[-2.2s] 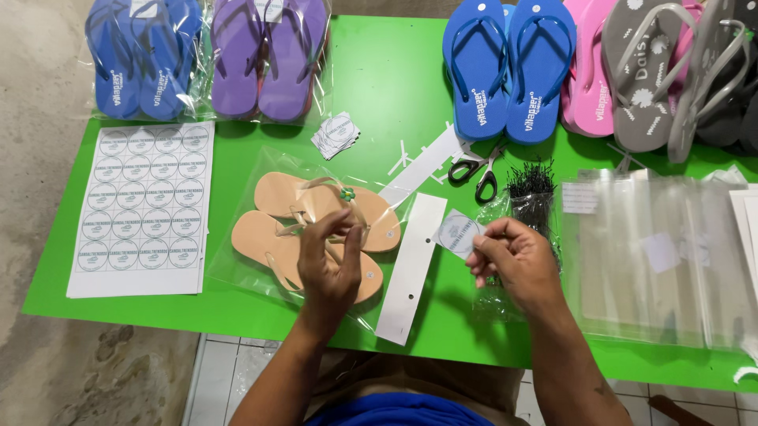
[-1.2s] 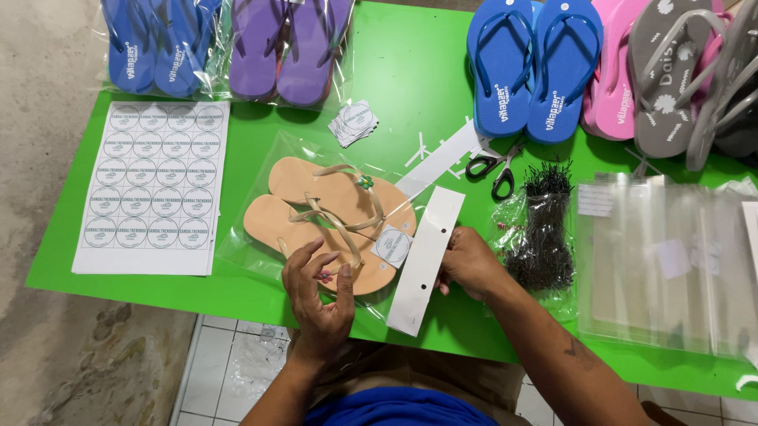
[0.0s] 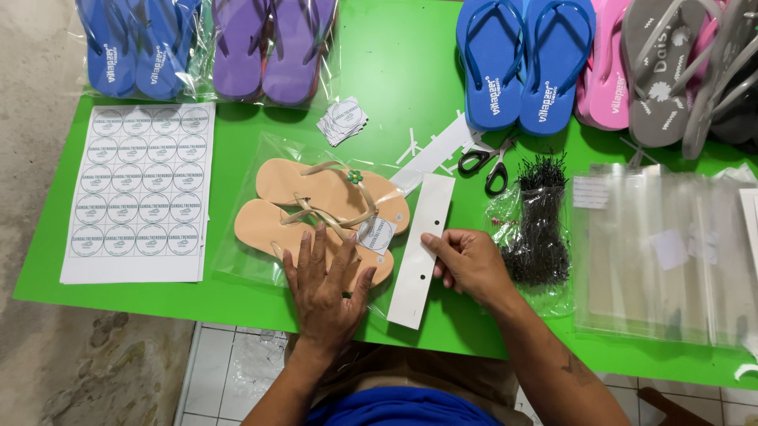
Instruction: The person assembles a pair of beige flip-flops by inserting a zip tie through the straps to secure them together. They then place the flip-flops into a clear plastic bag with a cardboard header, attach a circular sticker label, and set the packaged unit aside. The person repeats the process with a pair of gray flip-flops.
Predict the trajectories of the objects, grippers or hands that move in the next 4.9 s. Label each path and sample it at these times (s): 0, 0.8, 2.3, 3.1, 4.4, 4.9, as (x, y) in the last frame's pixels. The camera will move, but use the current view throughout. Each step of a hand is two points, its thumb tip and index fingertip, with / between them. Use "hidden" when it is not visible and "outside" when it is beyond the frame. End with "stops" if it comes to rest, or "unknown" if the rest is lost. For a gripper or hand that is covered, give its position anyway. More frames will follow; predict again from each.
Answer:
small round-logo sticker label: (375, 234) (375, 234) (379, 215) (404, 192) (416, 192) (419, 200)
beige flip-flops in clear bag with white header: (329, 222) (337, 223) (360, 262) (402, 248) (416, 248) (419, 256)
left hand: (371, 270)/(350, 235) (235, 267)/(224, 273) (251, 317)/(264, 322) (277, 250)/(284, 258) (368, 145)/(382, 153) (370, 139)/(384, 152)
right hand: (427, 238)/(432, 262) (435, 302)/(433, 308) (370, 159)/(390, 157) (463, 114)/(464, 116) (499, 148)/(489, 160) (499, 148)/(493, 157)

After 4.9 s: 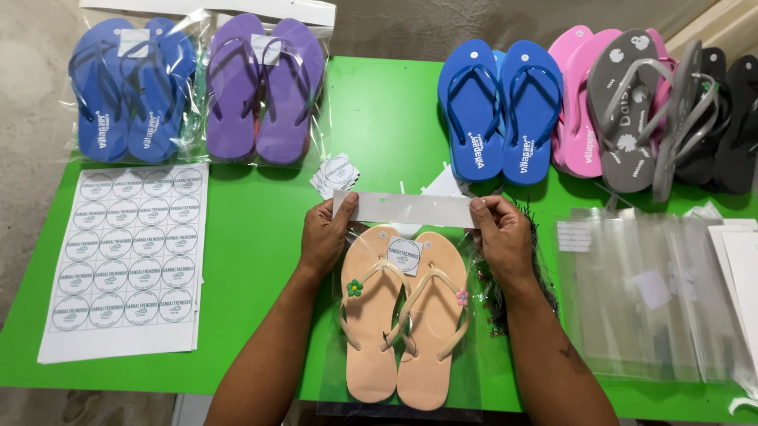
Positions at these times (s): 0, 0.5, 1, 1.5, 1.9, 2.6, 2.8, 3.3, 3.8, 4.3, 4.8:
small round-logo sticker label: (403, 254) (403, 251) (401, 250) (390, 236) (392, 243) (350, 210) (337, 202) (349, 183) (391, 223) (394, 227) (397, 233)
beige flip-flops in clear bag with white header: (405, 308) (404, 305) (399, 304) (395, 286) (398, 292) (368, 254) (356, 248) (366, 229) (393, 272) (396, 276) (396, 282)
left hand: (352, 197)/(365, 208) (350, 196)/(361, 206) (360, 209)/(362, 202) (345, 203)/(348, 193) (356, 211)/(354, 200) (294, 181)/(301, 183) (279, 179)/(283, 176) (311, 189)/(318, 187) (357, 214)/(363, 208) (362, 216)/(364, 213) (362, 216)/(363, 219)
right hand: (475, 202)/(470, 210) (477, 198)/(472, 207) (497, 196)/(502, 187) (453, 223)/(454, 208) (466, 218)/(448, 220) (422, 265)/(411, 230) (416, 283)/(403, 239) (419, 269)/(411, 225) (460, 218)/(439, 219) (456, 221)/(448, 222) (442, 228)/(435, 226)

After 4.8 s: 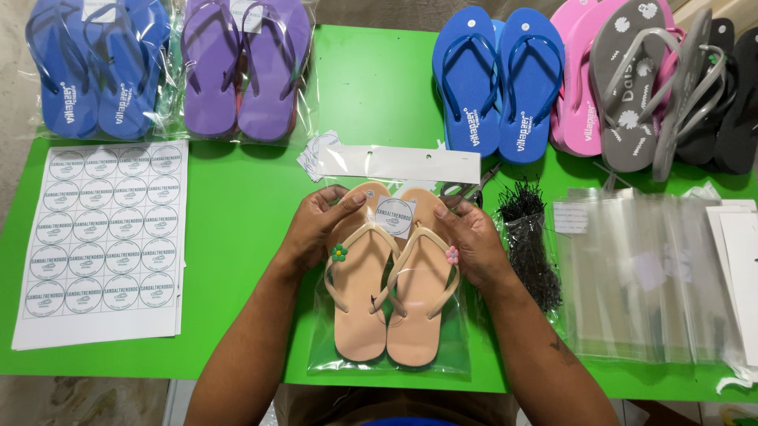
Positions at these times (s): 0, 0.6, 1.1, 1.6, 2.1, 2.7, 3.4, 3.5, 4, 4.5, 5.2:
small round-logo sticker label: (393, 215) (393, 216) (413, 199) (463, 172) (467, 174) (339, 109) outside outside outside outside outside
beige flip-flops in clear bag with white header: (392, 265) (391, 265) (401, 246) (433, 217) (434, 219) (328, 167) (82, 26) (86, 30) (89, 36) (113, 33) (113, 33)
left hand: (358, 197)/(358, 200) (359, 199)/(357, 201) (349, 193)/(359, 200) (325, 249)/(338, 237) (369, 284)/(375, 271) (273, 255)/(280, 236) (70, 86)/(87, 76) (72, 85)/(89, 81) (67, 95)/(88, 100) (138, 130)/(112, 130) (346, 168)/(327, 145)
right hand: (441, 210)/(433, 207) (443, 209)/(440, 207) (472, 197)/(463, 197) (520, 190)/(511, 191) (522, 196)/(514, 196) (514, 221)/(465, 201) (491, 230)/(447, 225) (488, 229)/(445, 226) (481, 231)/(444, 228) (447, 250)/(424, 244) (379, 298)/(389, 283)

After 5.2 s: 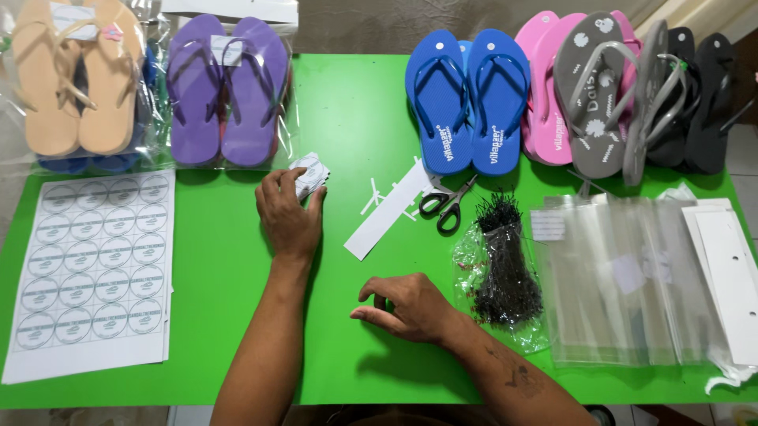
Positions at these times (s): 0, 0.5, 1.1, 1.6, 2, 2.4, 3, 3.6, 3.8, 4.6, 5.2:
gray Daisy flip-flop (left foot): (595, 95) (595, 95) (595, 95) (595, 95) (595, 95) (595, 95) (595, 95) (595, 95) (595, 95) (611, 82) (415, 202)
gray Daisy flip-flop (right foot): (646, 102) (646, 102) (646, 102) (646, 102) (646, 102) (646, 102) (646, 102) (650, 100) (649, 92) (667, 68) (463, 197)
left hand: (323, 191)/(303, 170) (376, 219)/(371, 204) (382, 224)/(378, 210) (380, 224)/(377, 211) (381, 224)/(378, 211) (381, 223)/(379, 211) (386, 221)/(383, 213) (393, 223)/(382, 216) (394, 224)/(381, 214) (403, 230)/(381, 211) (341, 191)/(350, 187)
right hand: (356, 315)/(367, 300) (354, 317)/(365, 301) (357, 316)/(368, 301) (357, 315)/(367, 301) (358, 316)/(367, 301) (359, 315)/(368, 300) (376, 292)/(385, 291) (624, 121)/(682, 114) (624, 106)/(679, 109) (657, 84)/(667, 95) (460, 209)/(473, 213)

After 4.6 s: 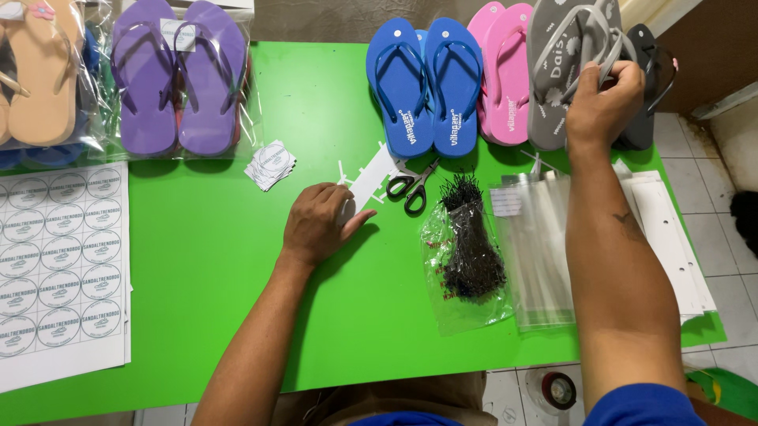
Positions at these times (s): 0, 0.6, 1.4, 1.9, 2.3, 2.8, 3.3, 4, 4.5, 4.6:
gray Daisy flip-flop (left foot): (554, 65) (380, 180) (335, 260) (347, 266) stops
gray Daisy flip-flop (right foot): (602, 53) (426, 175) (385, 233) (393, 251) stops
pink flip-flop: hidden (466, 160) (390, 176) (395, 176) (399, 171) (443, 137) (610, 60) (561, 69) stops
left hand: (370, 213)/(347, 195) (305, 175)/(313, 173) (320, 191)/(316, 182) (348, 204)/(340, 198) (351, 204)/(342, 204) (351, 211)/(346, 213) (357, 212)/(347, 214) (357, 209)/(347, 211) (335, 188)/(328, 185) (327, 192)/(310, 184)
right hand: (594, 68)/(602, 78) (423, 185)/(436, 189) (411, 206)/(411, 208) (420, 193)/(460, 163) (432, 191)/(452, 174) (499, 164)/(502, 159) (627, 129)/(607, 131) (551, 142)/(557, 136) (387, 212)/(401, 211) (392, 210)/(406, 211)

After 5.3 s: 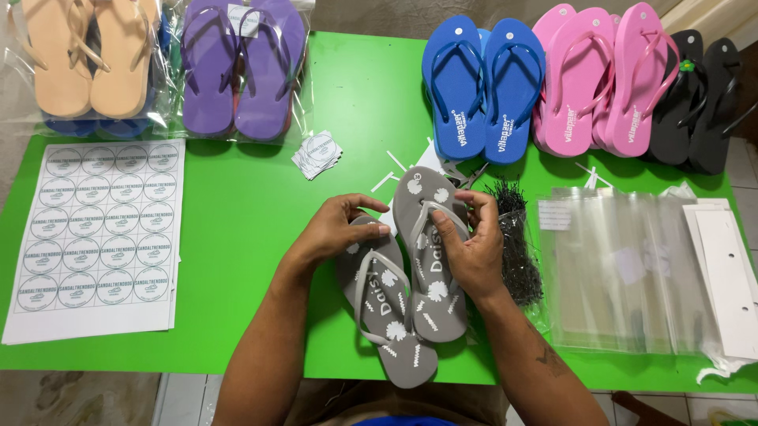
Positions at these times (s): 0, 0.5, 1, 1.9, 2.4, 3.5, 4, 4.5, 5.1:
gray Daisy flip-flop (left foot): (384, 298) (376, 285) (374, 292) (355, 251) (352, 245) (337, 271) (264, 298) (311, 293) (335, 269)
gray Daisy flip-flop (right foot): (431, 254) (430, 260) (427, 262) (383, 191) (379, 196) (369, 220) (429, 175) (447, 180) (449, 177)
left hand: (384, 230)/(383, 210) (372, 211)/(376, 202) (378, 218)/(380, 209) (317, 171)/(320, 168) (314, 172)/(317, 170) (311, 174)/(315, 182) (260, 150)/(269, 197) (292, 151)/(299, 199) (301, 155)/(305, 190)
right hand: (438, 215)/(455, 201) (428, 221)/(443, 188) (423, 223)/(437, 191) (429, 225)/(425, 200) (425, 229)/(423, 200) (405, 254)/(401, 234) (444, 223)/(413, 214) (468, 232)/(413, 221) (465, 236)/(414, 219)

